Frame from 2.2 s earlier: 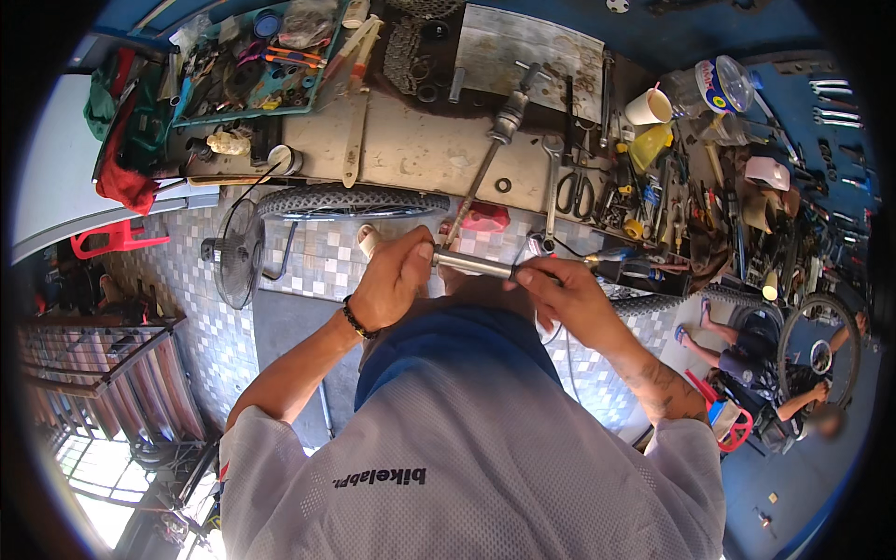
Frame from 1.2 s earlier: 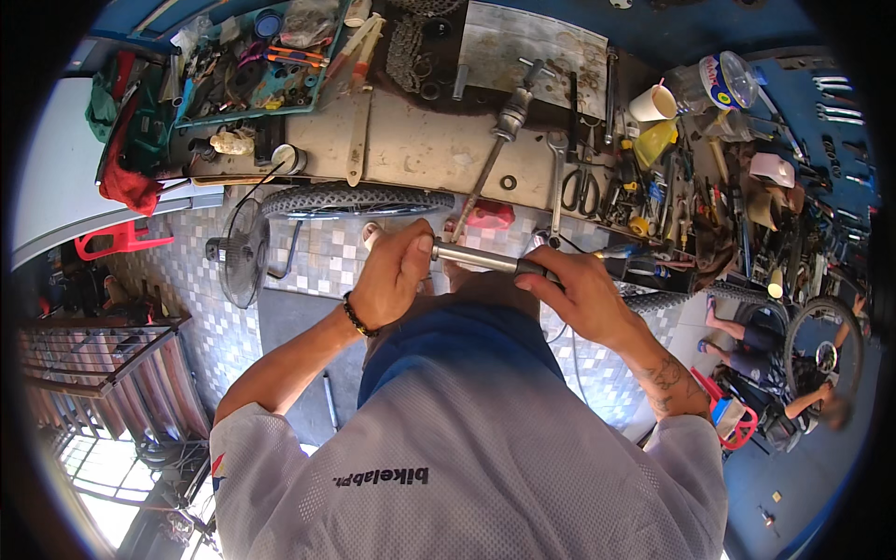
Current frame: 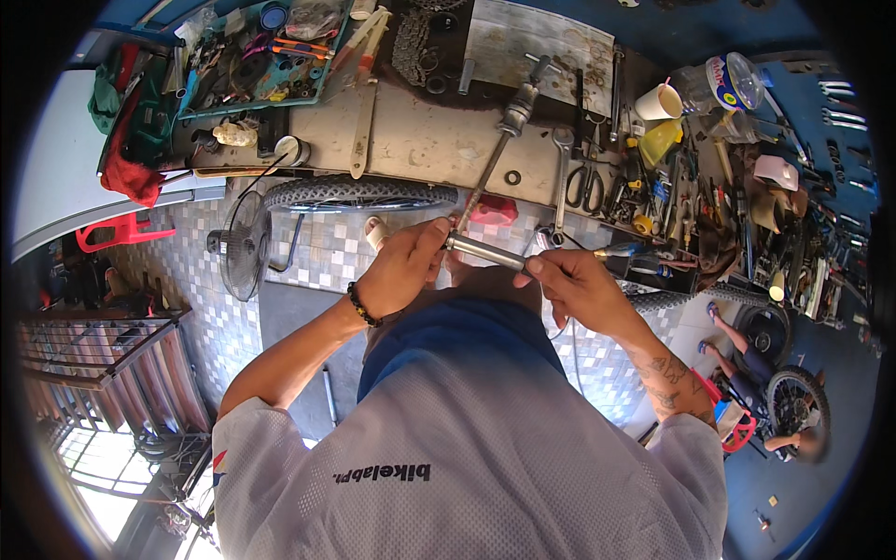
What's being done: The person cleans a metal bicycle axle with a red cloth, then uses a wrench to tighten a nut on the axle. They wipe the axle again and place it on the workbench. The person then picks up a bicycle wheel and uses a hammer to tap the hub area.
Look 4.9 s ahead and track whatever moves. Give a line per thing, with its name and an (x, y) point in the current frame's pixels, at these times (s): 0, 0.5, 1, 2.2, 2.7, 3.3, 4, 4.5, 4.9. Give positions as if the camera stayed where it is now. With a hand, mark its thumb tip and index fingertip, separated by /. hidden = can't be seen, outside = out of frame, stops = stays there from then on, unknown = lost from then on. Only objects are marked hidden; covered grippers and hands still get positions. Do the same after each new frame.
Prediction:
silver metal bicycle axle: (489, 252) (495, 252) (502, 250) (507, 263) (509, 261) (513, 257) (512, 269) (499, 266) (505, 273)
left hand: (439, 218)/(441, 261) (445, 219)/(445, 263) (457, 231)/(467, 242) (466, 274)/(465, 249) (462, 265)/(460, 237) (463, 265)/(461, 244) (475, 274)/(475, 251) (468, 276)/(470, 254) (471, 284)/(472, 257)
right hand: (527, 286)/(527, 272) (529, 275)/(538, 261) (539, 251)/(533, 275) (547, 276)/(543, 275) (548, 263)/(538, 281) (538, 280)/(539, 255) (522, 284)/(528, 267) (507, 288)/(519, 271) (506, 284)/(513, 270)

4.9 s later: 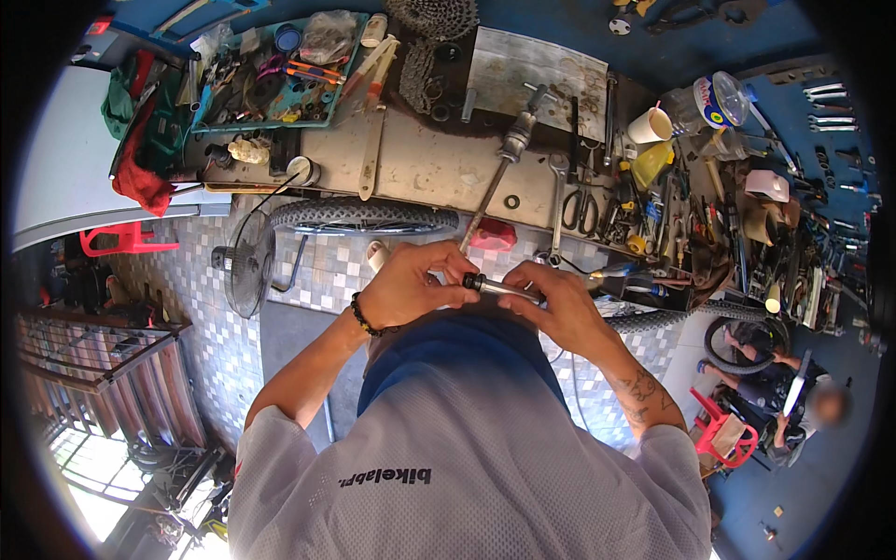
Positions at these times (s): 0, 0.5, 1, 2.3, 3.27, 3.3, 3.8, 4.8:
silver metal bicycle axle: (504, 290) (505, 292) (495, 291) (532, 291) (536, 311) (534, 312) (502, 294) (500, 282)
flat silver metal bar tool: (371, 151) (371, 151) (371, 151) (377, 137) hidden hidden hidden outside
left hand: (472, 300)/(473, 275) (470, 299)/(470, 279) (469, 299)/(471, 278) (378, 155)/(358, 135) unknown
right hand: (505, 300)/(512, 287) (502, 301)/(507, 286) (504, 309)/(510, 295) (498, 299)/(510, 294) (506, 304)/(513, 308) (502, 304)/(509, 308) (472, 284)/(479, 287) (483, 287)/(494, 276)

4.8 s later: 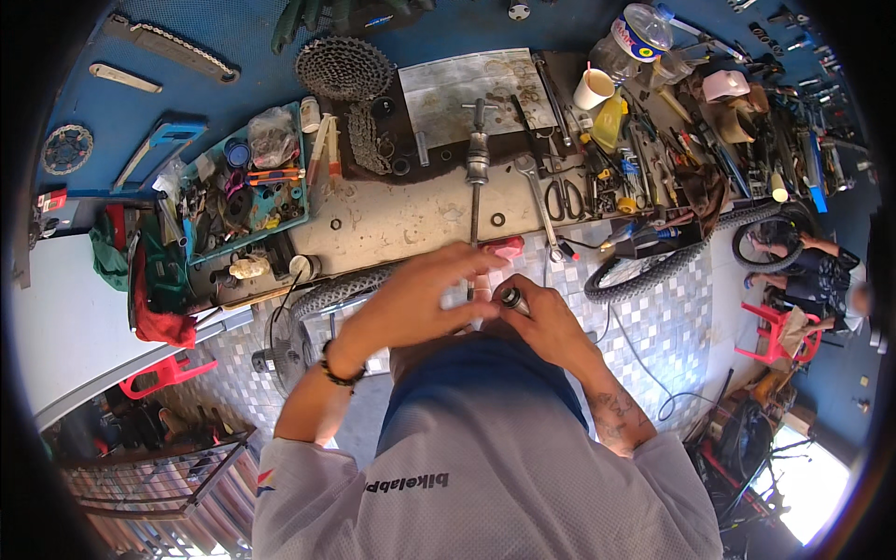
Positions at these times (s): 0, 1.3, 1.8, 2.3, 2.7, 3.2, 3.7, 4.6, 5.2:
silver metal bicycle axle: (512, 300) (534, 302) (519, 308) (536, 327) (535, 328) (530, 327) (534, 328) (511, 313) (533, 371)
left hand: (483, 303)/(495, 258) (389, 236)/(379, 213) (516, 321)/(523, 300) (519, 347)/(540, 333) (517, 348)/(536, 334) (516, 345)/(527, 329) (519, 349)/(522, 330) (494, 334)/(486, 305) (523, 379)/(524, 371)
right hand: (500, 311)/(506, 296) (523, 312)/(531, 292) (517, 322)/(519, 294) (530, 323)/(534, 307) (530, 319)/(536, 305) (521, 316)/(533, 305) (521, 309)/(537, 300) (532, 323)/(540, 301) (543, 381)/(550, 352)

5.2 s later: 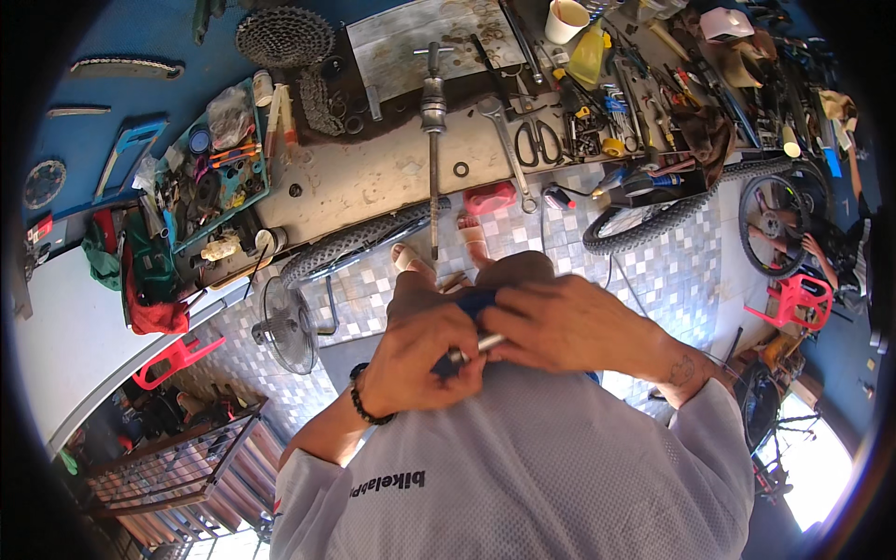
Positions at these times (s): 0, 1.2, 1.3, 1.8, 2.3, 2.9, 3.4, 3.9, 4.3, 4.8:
silver metal bicycle axle: (483, 344) (547, 238) (550, 239) (622, 240) (568, 242) (400, 301) (336, 283) (295, 302) (294, 331) (307, 335)
large adjustable wrench: hidden hidden hidden (107, 291) (115, 280) (122, 260) (105, 331) (282, 334) (295, 339) (301, 344)
left hand: (474, 353)/(469, 346) (470, 180)/(466, 176) (502, 174)/(498, 170) (170, 88)/(174, 85) (124, 258)/(121, 261) (133, 263)/(128, 262) (103, 321)/(114, 309) (258, 364)/(266, 370) (264, 354)/(275, 375) (278, 362)/(284, 378)
right hand: (496, 356)/(505, 322) (553, 252)/(556, 254) (554, 256)/(558, 258) (618, 254)/(618, 262) (559, 252)/(563, 259) (392, 318)/(409, 313) (328, 300)/(342, 287) (296, 312)/(295, 297) (306, 335)/(294, 320) (318, 338)/(303, 321)

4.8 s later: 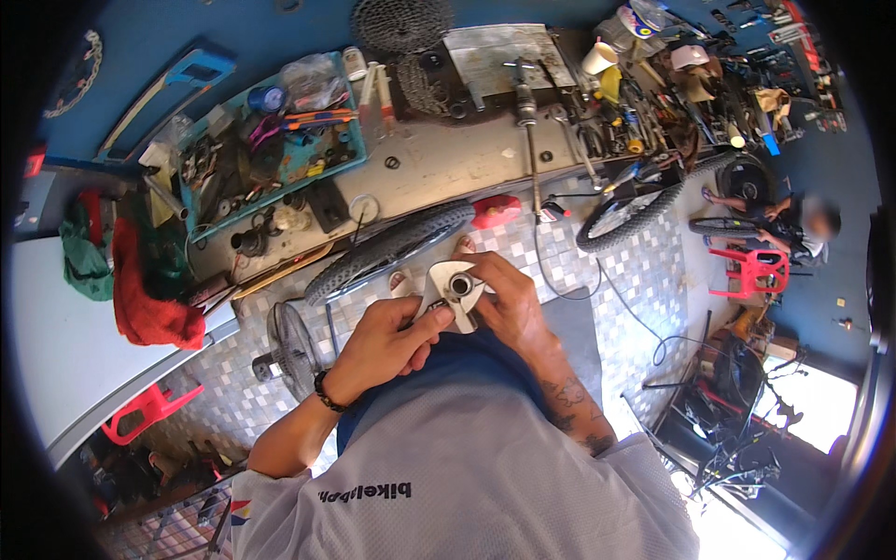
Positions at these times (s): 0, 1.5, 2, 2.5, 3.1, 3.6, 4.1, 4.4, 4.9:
silver metal bicycle axle: (461, 286) (598, 171) (591, 172) (583, 170) (593, 168) (597, 183) (579, 196) (573, 193) (581, 200)
large adjustable wrench: (434, 308) (564, 207) (560, 211) (561, 195) (570, 191) (564, 221) (558, 229) (552, 224) (560, 226)
left hand: (446, 311)/(430, 345) (583, 200)/(582, 227) (580, 206)/(579, 234) (563, 203)/(567, 229) (578, 199)/(579, 228) (585, 216)/(585, 244) (577, 222)/(578, 251) (568, 223)/(571, 252) (580, 222)/(580, 253)
right hand: (470, 289)/(463, 266) (595, 175)/(581, 157) (587, 185)/(573, 167) (579, 179)/(566, 164) (592, 178)/(581, 162) (597, 191)/(581, 172) (580, 199)/(564, 180) (574, 198)/(560, 180) (582, 204)/(569, 186)

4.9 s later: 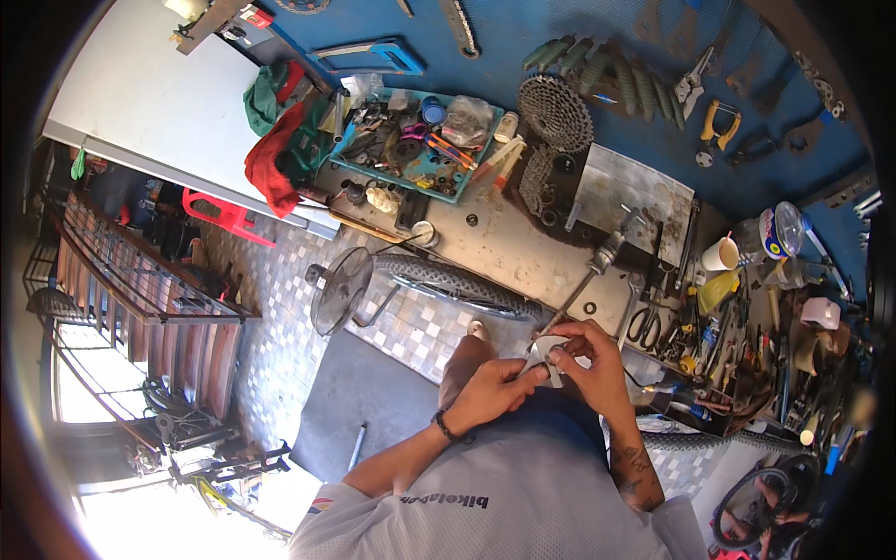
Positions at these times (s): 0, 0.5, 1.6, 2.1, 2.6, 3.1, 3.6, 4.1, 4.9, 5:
silver metal bicycle axle: (554, 353) (529, 351) (625, 545) outside (734, 536) (746, 529) (758, 521) (770, 512) (605, 527) (602, 525)
large adjustable wrench: (533, 363) (500, 358) (617, 534) (658, 559) (733, 534) (758, 514) (765, 521) (761, 523) (592, 541) (589, 541)
left hand: (543, 370)/(526, 395) (506, 368)/(490, 387) (626, 535)/(590, 532) outside/(644, 556) (737, 538)/(720, 537) (765, 509)/(751, 519) (772, 517)/(757, 528) (770, 522)/(754, 528) (610, 542)/(595, 546) (608, 540)/(593, 544)
right hand: (551, 356)/(556, 334) (517, 357)/(529, 336) (624, 547)/(633, 540) outside (746, 548)/(749, 540) unknown

